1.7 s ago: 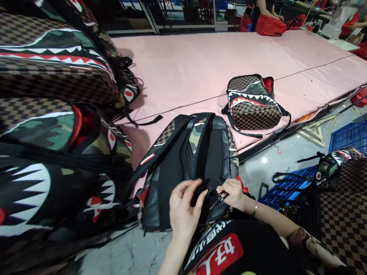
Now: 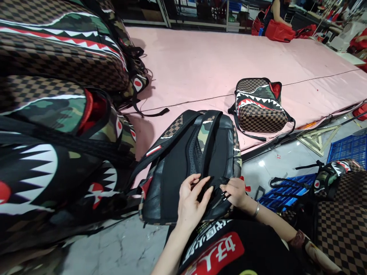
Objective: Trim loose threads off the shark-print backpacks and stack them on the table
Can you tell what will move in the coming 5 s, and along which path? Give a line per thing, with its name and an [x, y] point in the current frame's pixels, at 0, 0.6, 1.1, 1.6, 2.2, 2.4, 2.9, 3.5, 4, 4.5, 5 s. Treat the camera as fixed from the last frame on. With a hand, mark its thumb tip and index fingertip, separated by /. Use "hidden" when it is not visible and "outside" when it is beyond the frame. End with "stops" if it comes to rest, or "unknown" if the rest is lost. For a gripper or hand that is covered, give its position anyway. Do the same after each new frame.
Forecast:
checkered shark-print backpack: [194, 164] [194, 166] [191, 168] [185, 171] [187, 165] [187, 165] [185, 165] [186, 165] [186, 165] [187, 166] [191, 170]
thread snips with red ribbon: [225, 196] [246, 187] [238, 195] [221, 190] [209, 197] [210, 195] [215, 193] [217, 175] [216, 190] [218, 191] [226, 182]
left hand: [209, 189]/[210, 180] [214, 189]/[213, 181] [220, 198]/[229, 189] outside/[91, 240] [195, 206]/[199, 209] [195, 205]/[199, 209] [188, 205]/[191, 209] [196, 201]/[199, 198] [193, 201]/[197, 193] [195, 203]/[198, 198] [165, 197]/[167, 194]
right hand: [222, 186]/[223, 193] [243, 188]/[242, 185] [228, 203]/[232, 206] [219, 195]/[215, 187] [204, 206]/[205, 198] [207, 202]/[208, 198] [213, 194]/[212, 194] [211, 179]/[213, 174] [215, 197]/[210, 190] [216, 197]/[214, 192] [224, 189]/[222, 185]

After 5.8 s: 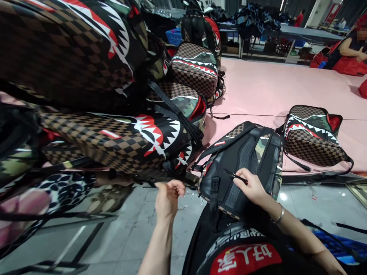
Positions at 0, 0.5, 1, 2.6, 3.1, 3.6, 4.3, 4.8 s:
checkered shark-print backpack: [242, 167] [242, 170] [244, 167] [247, 170] [246, 155] [257, 126] [267, 119] [274, 118]
thread snips with red ribbon: [236, 176] [283, 189] [298, 173] [301, 173] [288, 154] [281, 152] [295, 161] [294, 144]
left hand: [163, 181]/[184, 187] [205, 190]/[204, 183] [254, 212]/[257, 203] [256, 170]/[254, 177] [214, 150]/[212, 149] unknown
right hand: [234, 181]/[235, 180] [283, 191]/[286, 194] [299, 174]/[294, 178] [296, 172]/[289, 175] [287, 155]/[282, 151] [271, 158]/[281, 149] [290, 158]/[286, 152] [302, 143]/[289, 157]

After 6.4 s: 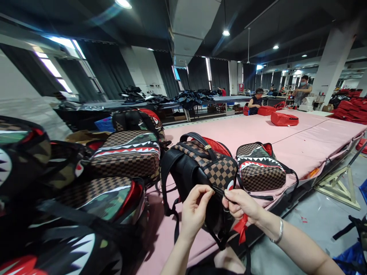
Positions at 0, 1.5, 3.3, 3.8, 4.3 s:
checkered shark-print backpack: [201, 183] [203, 182] [187, 197] [175, 208] [173, 211]
thread snips with red ribbon: [222, 193] [224, 201] [226, 145] [214, 177] [204, 181]
left hand: [211, 192]/[211, 194] [216, 196]/[217, 199] [164, 212]/[141, 187] [178, 178]/[175, 170] [184, 173]/[183, 176]
right hand: [225, 190]/[227, 206] [228, 202]/[228, 215] [226, 146]/[223, 152] [210, 179]/[210, 183] [205, 185]/[206, 184]

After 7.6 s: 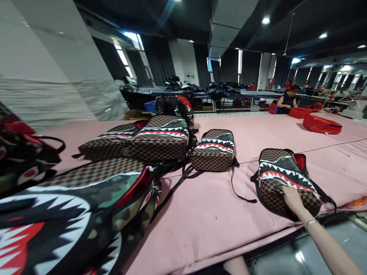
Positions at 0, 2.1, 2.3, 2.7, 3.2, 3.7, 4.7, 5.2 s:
checkered shark-print backpack: [287, 182] [218, 253] [221, 252] [221, 274] [222, 262] [219, 261] [222, 263] [219, 268]
thread snips with red ribbon: [281, 191] [253, 204] [261, 224] [271, 244] outside outside outside outside
right hand: [284, 193]/[280, 192] [250, 207]/[248, 206] [262, 218]/[260, 211] [270, 244]/[265, 242] outside outside outside outside

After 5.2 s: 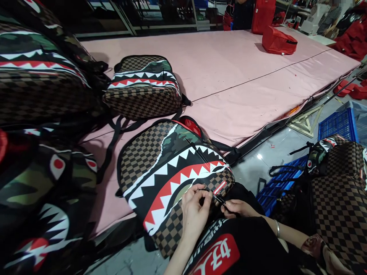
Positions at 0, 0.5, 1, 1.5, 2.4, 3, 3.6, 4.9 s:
thread snips with red ribbon: [221, 202] [224, 196] [239, 175] [233, 178] [224, 185] [223, 185] [222, 186] [214, 145]
left hand: [210, 193]/[210, 198] [203, 197]/[204, 200] [232, 221]/[239, 215] [230, 221]/[236, 217] [230, 220]/[236, 217] [230, 221]/[236, 218] [228, 221]/[234, 217] [139, 225]/[135, 215]
right hand: [226, 200]/[222, 213] [230, 195]/[225, 199] [237, 179]/[234, 176] [235, 179]/[232, 178] [229, 182]/[225, 183] [227, 184]/[225, 186] [228, 185]/[222, 187] [219, 150]/[218, 149]

